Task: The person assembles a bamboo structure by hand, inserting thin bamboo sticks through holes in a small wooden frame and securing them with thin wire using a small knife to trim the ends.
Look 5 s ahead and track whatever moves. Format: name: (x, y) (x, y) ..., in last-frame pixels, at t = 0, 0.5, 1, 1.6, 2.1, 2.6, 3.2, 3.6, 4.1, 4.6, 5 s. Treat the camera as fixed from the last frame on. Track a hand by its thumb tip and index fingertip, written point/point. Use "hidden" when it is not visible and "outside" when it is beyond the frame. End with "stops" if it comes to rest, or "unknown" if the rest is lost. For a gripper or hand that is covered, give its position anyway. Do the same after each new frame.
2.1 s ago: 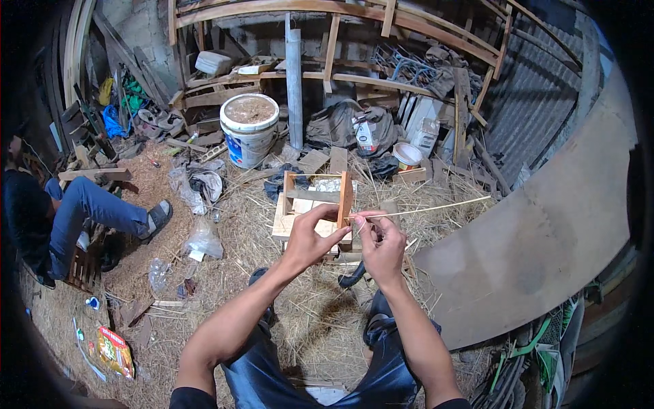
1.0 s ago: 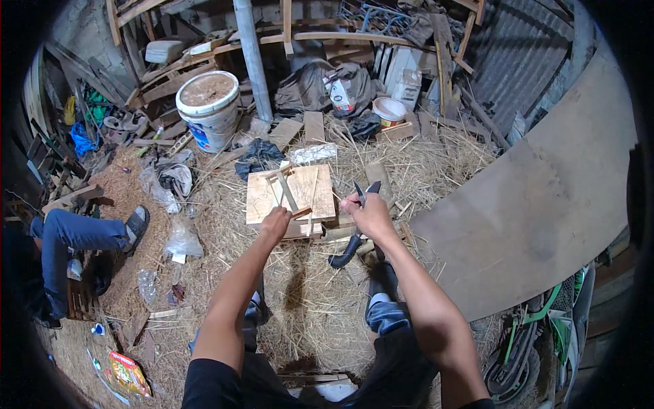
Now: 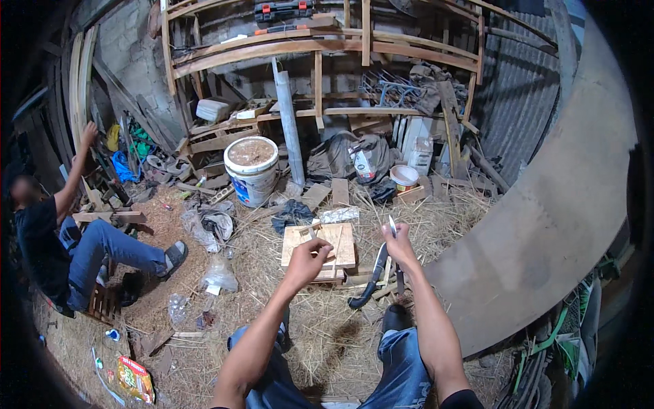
thin bamboo stick: (349, 252) (347, 250) (355, 243) (360, 241) (360, 257) (358, 246) (367, 240) (357, 248) (356, 234) stops
small dark-handled knife: (395, 243) (356, 252) (359, 250) (398, 246) (355, 254) (388, 262) (399, 252) (357, 252) (393, 251) (387, 266) (399, 264)
left hand: (332, 247)/(332, 247) (339, 246)/(340, 249) (343, 252)/(344, 254) (325, 247)/(327, 250) (338, 258)/(338, 262) (330, 251)/(332, 254) (339, 260)/(339, 264) (337, 257)/(337, 263) (334, 255)/(332, 256) (331, 254)/(329, 254) (328, 254)/(327, 252)
right hand: (386, 227)/(386, 232) (350, 241)/(344, 241) (355, 240)/(352, 244) (393, 230)/(388, 229) (349, 248)/(344, 253) (375, 236)/(369, 233) (397, 224)/(390, 226) (352, 242)/(345, 246) (385, 235)/(379, 235) (375, 238)/(370, 238) (390, 231)/(384, 230)

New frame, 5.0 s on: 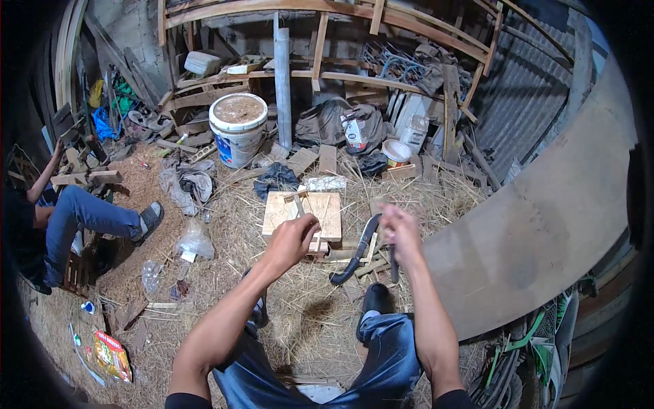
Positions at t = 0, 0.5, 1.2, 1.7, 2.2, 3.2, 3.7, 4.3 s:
small dark-handled knife: (391, 245) (376, 240) (374, 238) (410, 233) (369, 242) (368, 247) (360, 247) (407, 232)
left hand: (317, 228)/(316, 226) (343, 229)/(340, 227) (335, 226)/(332, 227) (320, 226)/(317, 225) (331, 228)/(328, 227) (332, 231)/(328, 229) (330, 227)/(327, 226) (329, 225)/(326, 226)
right hand: (386, 208)/(379, 206) (364, 207)/(357, 213) (370, 209)/(361, 213) (411, 200)/(405, 197) (356, 209)/(348, 212) (358, 212)/(350, 215) (354, 213)/(344, 215) (404, 198)/(397, 198)

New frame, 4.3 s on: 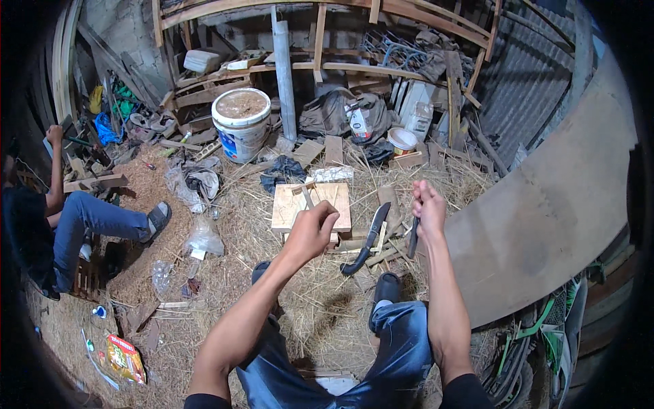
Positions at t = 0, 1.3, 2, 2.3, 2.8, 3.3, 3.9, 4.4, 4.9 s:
thin bamboo stick: (358, 197) (362, 202) (366, 201) (357, 201) (369, 200) (368, 201) (368, 191) (374, 194) (361, 215)
small dark-handled knife: (416, 220) (384, 227) (372, 230) (401, 230) (383, 231) (377, 236) (372, 235) (361, 230) (420, 230)
left hand: (339, 216)/(335, 217) (339, 218)/(337, 220) (336, 222)/(333, 224) (329, 221)/(325, 224) (332, 222)/(329, 223) (340, 224)/(338, 228) (331, 218)/(331, 224) (341, 223)/(341, 227) (322, 230)/(318, 232)
right hand: (412, 186)/(405, 186) (379, 192)/(369, 191) (368, 206)/(360, 208) (395, 193)/(387, 191) (374, 198)/(366, 202) (364, 203)/(360, 209) (363, 204)/(355, 206) (355, 209)/(352, 215) (424, 188)/(418, 194)

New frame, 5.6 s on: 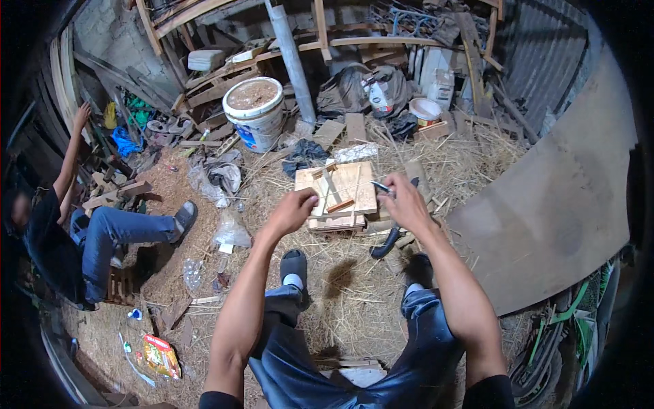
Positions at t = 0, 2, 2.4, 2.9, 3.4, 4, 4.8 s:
small wooden frame: (332, 187) (318, 167) (348, 175) (334, 183) (332, 187) (333, 189) (318, 192)
thin bamboo stick: (347, 191) (434, 154) (426, 173) (429, 174) (443, 185) (442, 182) (448, 191)
small dark-handled knife: (386, 190) (431, 178) (405, 202) (420, 208) (408, 211) (411, 209) (411, 215)
left hand: (316, 200)/(313, 203) (320, 163)/(325, 169) (362, 215)/(348, 187) (359, 222)/(345, 189) (367, 227)/(352, 192) stops
right hand: (384, 196)/(389, 184) (408, 163)/(407, 164) (383, 182)/(386, 177) (391, 187)/(393, 182) (380, 196)/(383, 192) (381, 195)/(383, 191) (372, 204)/(372, 202)

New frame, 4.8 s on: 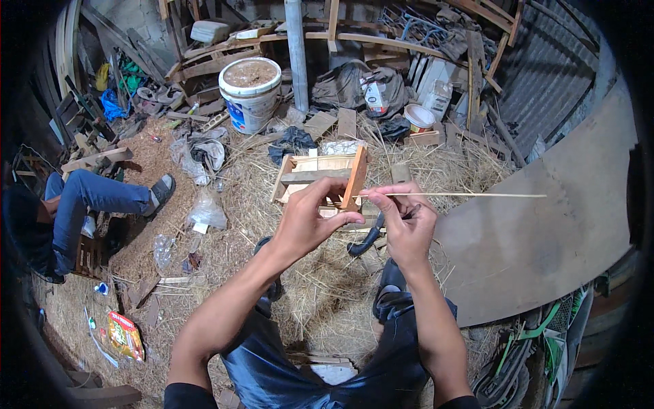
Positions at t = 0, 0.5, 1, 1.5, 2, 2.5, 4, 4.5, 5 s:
small wooden frame: (319, 177) (336, 174) (322, 199) (329, 195) (333, 197) (318, 200) (329, 245) (331, 255) (324, 244)
thin bamboo stick: (449, 194) (377, 147) (299, 97) (329, 115) (329, 115) (326, 108) (400, 179) (392, 191) (391, 173)
small dark-handled knife: (410, 213) (388, 199) (342, 209) (353, 202) (356, 204) (338, 220) (386, 205) (431, 202) (400, 208)
left hand: (362, 221)/(350, 185) (352, 190)/(333, 175) (310, 162)/(318, 172) (335, 178)/(333, 172) (338, 184)/(337, 181) (320, 166)/(322, 169) (357, 219)/(357, 219) (356, 224)/(358, 224) (347, 215)/(352, 217)
right hand: (372, 197)/(372, 195) (363, 194)/(366, 197) (331, 217)/(341, 204) (343, 200)/(348, 195) (344, 201)/(350, 199) (325, 217)/(336, 214) (386, 195)/(379, 197) (422, 168)/(416, 169) (389, 186)/(381, 190)

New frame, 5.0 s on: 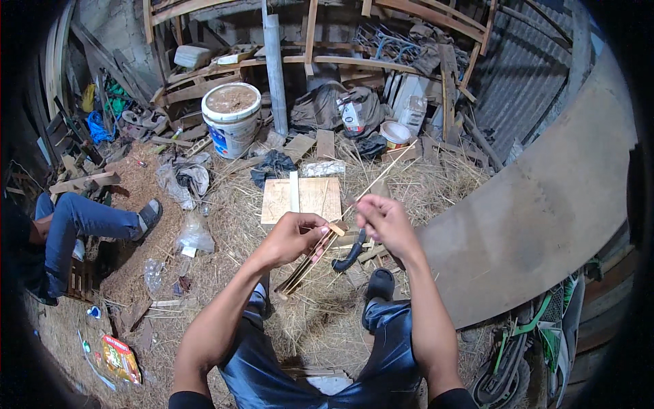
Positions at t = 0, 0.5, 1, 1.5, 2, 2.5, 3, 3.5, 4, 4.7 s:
small wooden frame: (308, 260) (311, 261) (310, 271) (317, 236) (308, 200) (316, 186) (306, 175) (313, 176) (341, 230) (330, 217)
thin bamboo stick: (366, 191) (356, 204) (368, 216) (321, 155) (264, 143) (267, 124) (285, 122) (294, 118) (321, 229) (308, 261)
small dark-handled knife: (376, 223) (361, 216) (419, 225) (376, 208) (347, 226) (364, 213) (376, 211) (377, 217) (381, 201) (376, 191)
left hand: (327, 232)/(332, 234) (333, 233)/(335, 235) (334, 249)/(334, 247) (310, 205)/(315, 206) (281, 170)/(287, 170) (310, 167)/(312, 168) (334, 182)/(334, 184) (343, 189)/(342, 190) (322, 209)/(314, 196) (327, 224)/(323, 211)
right hand: (364, 203)/(357, 207) (357, 208)/(352, 212) (413, 176)/(405, 177) (363, 206)/(364, 213) (326, 239)/(340, 219) (343, 213)/(352, 205) (346, 211)/(350, 203) (351, 211)/(353, 204) (371, 199)/(372, 187) (373, 196)/(372, 189)

